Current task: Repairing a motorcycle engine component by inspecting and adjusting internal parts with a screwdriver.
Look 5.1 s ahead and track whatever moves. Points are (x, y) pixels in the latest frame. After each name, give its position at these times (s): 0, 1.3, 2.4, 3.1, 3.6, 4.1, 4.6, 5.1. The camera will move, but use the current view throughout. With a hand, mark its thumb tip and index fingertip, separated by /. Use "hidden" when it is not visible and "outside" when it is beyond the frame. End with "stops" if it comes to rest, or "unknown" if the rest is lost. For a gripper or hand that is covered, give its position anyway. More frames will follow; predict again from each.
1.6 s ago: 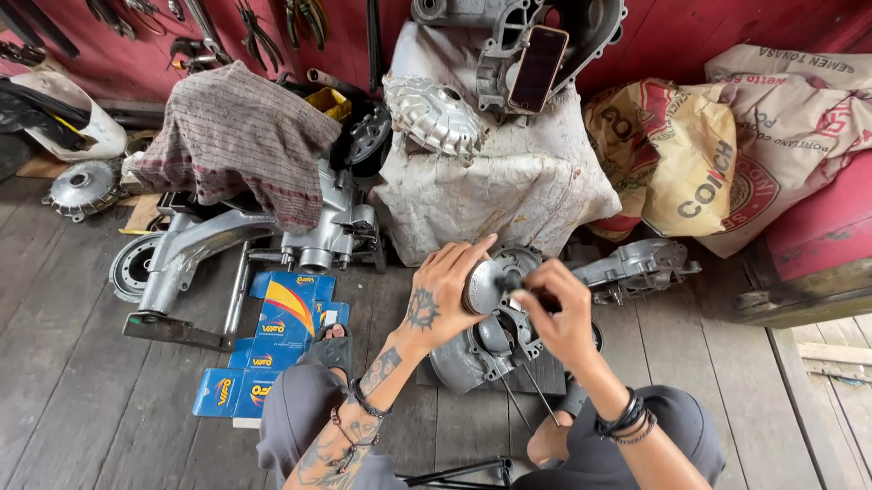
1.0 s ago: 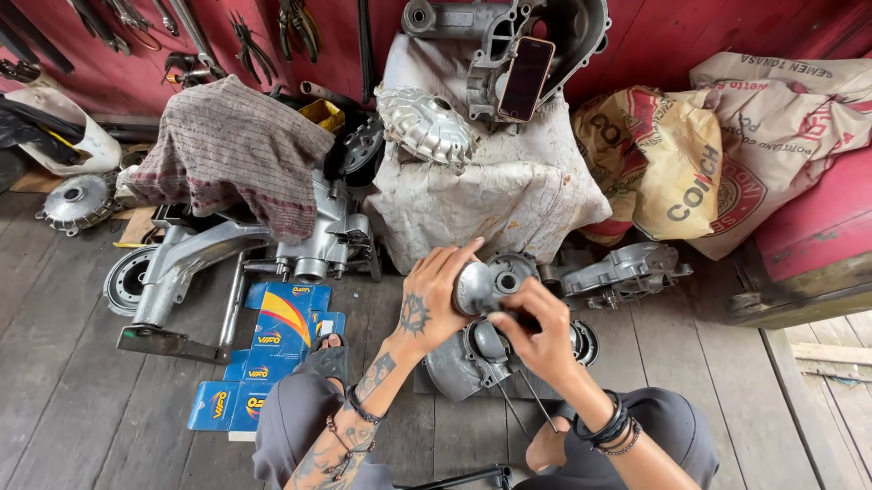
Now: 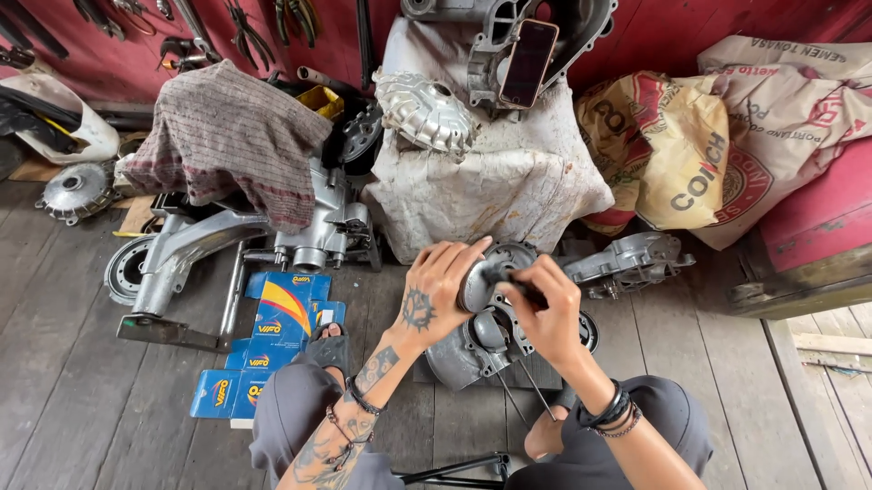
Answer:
small dark abrasive pad: (504, 279) (505, 283) (485, 325) (500, 301) (495, 320) (502, 303) (503, 289) (502, 305)
left hand: (475, 293)/(491, 240) (475, 298)/(490, 259) (476, 309)/(484, 266) (478, 303)/(489, 270) (482, 311)/(485, 272) (489, 302)/(489, 273) (479, 299)/(490, 272) (476, 300)/(486, 272)
right hand: (497, 282)/(511, 284) (496, 283)/(507, 283) (475, 327)/(485, 320) (490, 302)/(501, 299) (478, 320)/(487, 315) (492, 301)/(501, 300) (495, 291)/(505, 288) (485, 303)/(496, 301)

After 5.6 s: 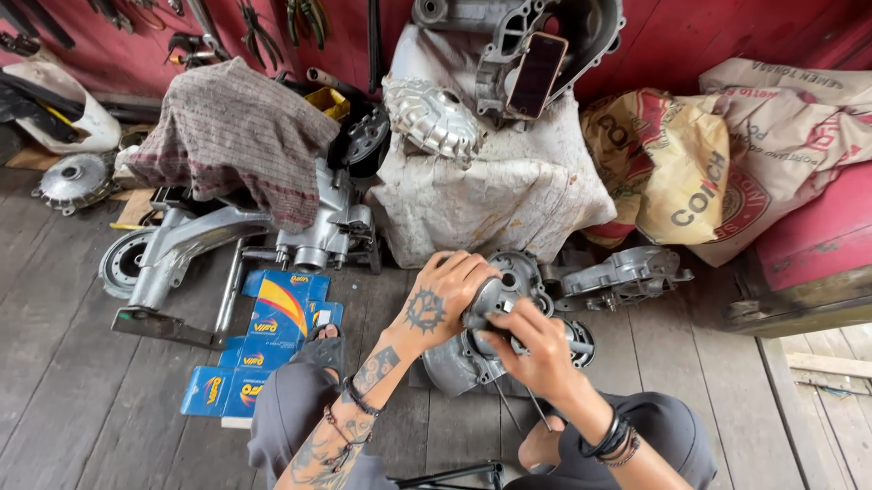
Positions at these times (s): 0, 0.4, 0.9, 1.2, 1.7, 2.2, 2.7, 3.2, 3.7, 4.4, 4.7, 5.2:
small dark abrasive pad: (496, 325) (491, 324) (505, 322) (490, 330) (508, 318) (522, 297) (518, 293) (507, 318) (501, 325) (514, 310) (522, 288) (509, 315)
left hand: (476, 300)/(492, 275) (487, 300)/(491, 271) (497, 310)/(499, 269) (506, 312)/(497, 269) (490, 300)/(500, 263) (504, 309)/(506, 272) (504, 303)/(506, 272) (500, 297)/(500, 270) (490, 298)/(500, 267) stops
right hand: (484, 327)/(487, 321) (482, 326)/(486, 323) (493, 318)/(502, 318) (485, 332)/(492, 326) (500, 321)/(511, 319) (519, 300)/(531, 301) (513, 300)/(527, 297) (495, 319)/(510, 315) (492, 325)/(501, 321) (502, 307)/(517, 309) (514, 290)/(528, 292) (491, 316)/(506, 313)

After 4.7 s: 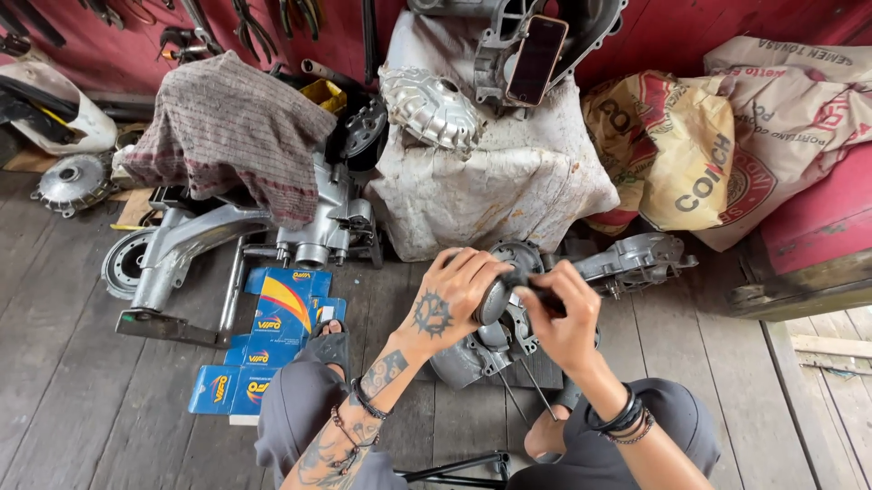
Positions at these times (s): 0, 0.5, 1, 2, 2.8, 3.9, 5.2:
small dark abrasive pad: (523, 283) (510, 310) (500, 318) (520, 288) (511, 304) (514, 306) (513, 312)
left hand: (493, 293)/(508, 267) (491, 295)/(500, 267) (479, 295)/(505, 263) (491, 302)/(502, 272) (507, 309)/(503, 271) (496, 307)/(499, 265) (492, 309)/(504, 265)
right hand: (515, 286)/(529, 286) (493, 311)/(508, 308) (491, 324)/(503, 314) (518, 295)/(527, 290) (505, 310)/(518, 306) stops

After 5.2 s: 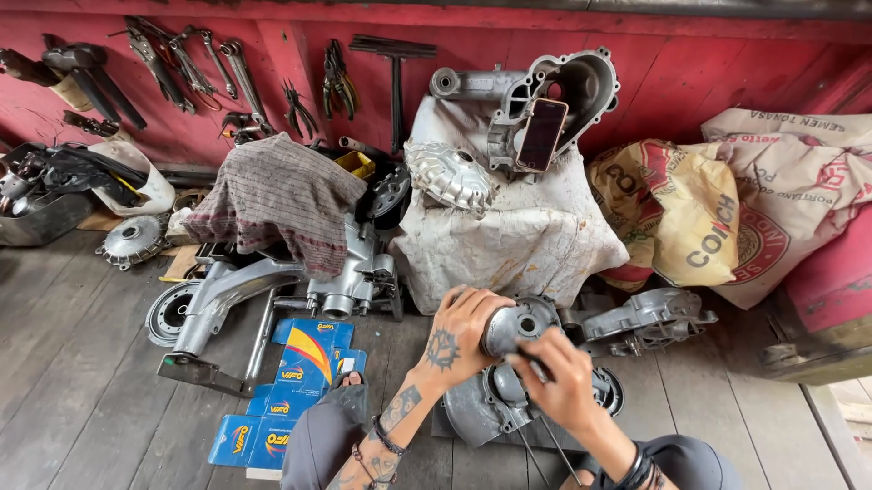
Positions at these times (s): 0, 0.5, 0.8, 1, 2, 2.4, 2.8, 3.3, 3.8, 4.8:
small dark abrasive pad: (522, 351) (530, 330) (529, 341) (530, 333) (520, 349) (525, 345) (526, 334) (529, 331) (505, 359) (524, 325)
right hand: (511, 354)/(520, 347) (526, 331)/(534, 329) (521, 346)/(532, 342) (528, 339)/(539, 334) (509, 352)/(519, 345) (515, 349)/(525, 342) (520, 341)/(531, 334) (520, 338)/(532, 334) (499, 366)/(507, 355) (520, 331)/(533, 328)

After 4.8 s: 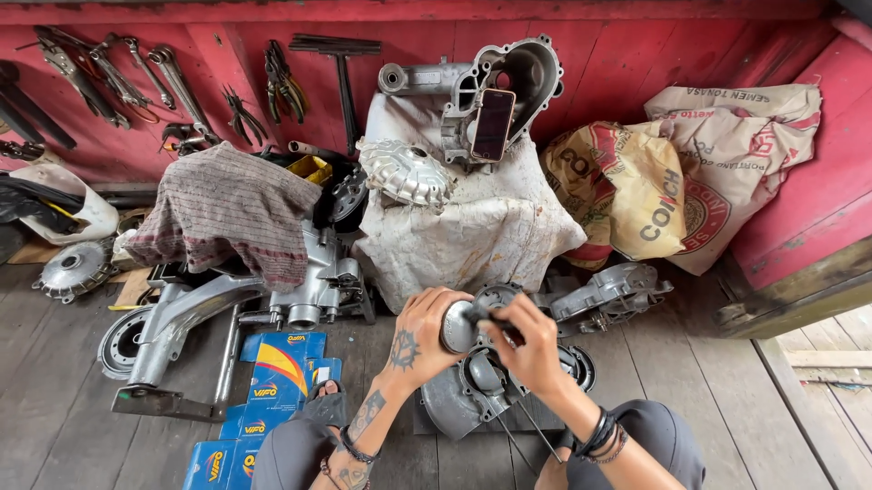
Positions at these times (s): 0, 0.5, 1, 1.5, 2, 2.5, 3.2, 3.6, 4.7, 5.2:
small dark abrasive pad: (485, 317) (485, 312) (483, 331) (470, 347) (485, 335) (483, 323) (475, 345) (470, 355) (484, 325) (484, 318)
left hand: (465, 347)/(470, 301) (468, 348)/(473, 301) (464, 344)/(473, 300) (461, 343)/(471, 299) (461, 338)/(471, 296) (466, 337)/(469, 295) (457, 338)/(459, 293) (462, 335)/(467, 298) (465, 329)/(473, 301) (474, 326)/(473, 304)
right hand: (482, 324)/(494, 319) (483, 318)/(496, 314) (468, 328)/(478, 329) (462, 346)/(465, 345) (470, 332)/(481, 332) (479, 324)/(491, 324) (465, 346)/(475, 342) (462, 355)/(469, 350) (478, 326)/(490, 325) (480, 318)/(489, 319)

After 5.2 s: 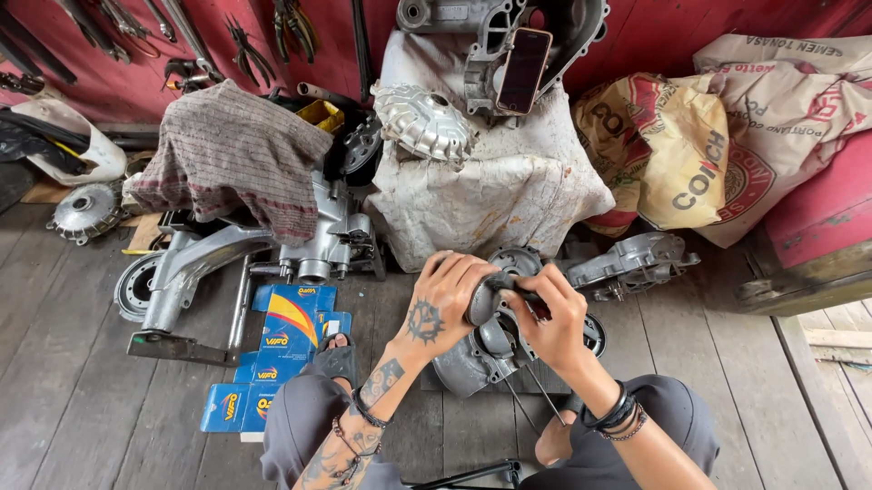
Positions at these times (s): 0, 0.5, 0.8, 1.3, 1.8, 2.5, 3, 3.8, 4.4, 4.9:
silver metal piston: (481, 299) (479, 298) (483, 302) (474, 291) (482, 299) (481, 297) (479, 295) (479, 299) (472, 293) (466, 311)
small dark abrasive pad: (508, 284) (503, 297) (511, 287) (505, 292) (516, 287) (513, 285) (489, 320) (486, 324) (543, 284) (754, 307)
left hand: (496, 292)/(498, 269) (497, 294)/(493, 269) (494, 298)/(500, 274) (483, 302)/(486, 263) (485, 303)/(492, 270) (485, 304)/(497, 267) (472, 296)/(488, 266) (477, 298)/(490, 266) (480, 298)/(489, 262) (471, 316)/(480, 280)
right hand: (504, 285)/(514, 286) (492, 299)/(505, 298) (509, 287)/(520, 288) (506, 300)/(517, 298) (514, 299)/(525, 294) (505, 288)/(519, 290) (482, 318)/(490, 315) (482, 319)/(489, 315) (540, 289)/(537, 271) (730, 310)/(747, 312)

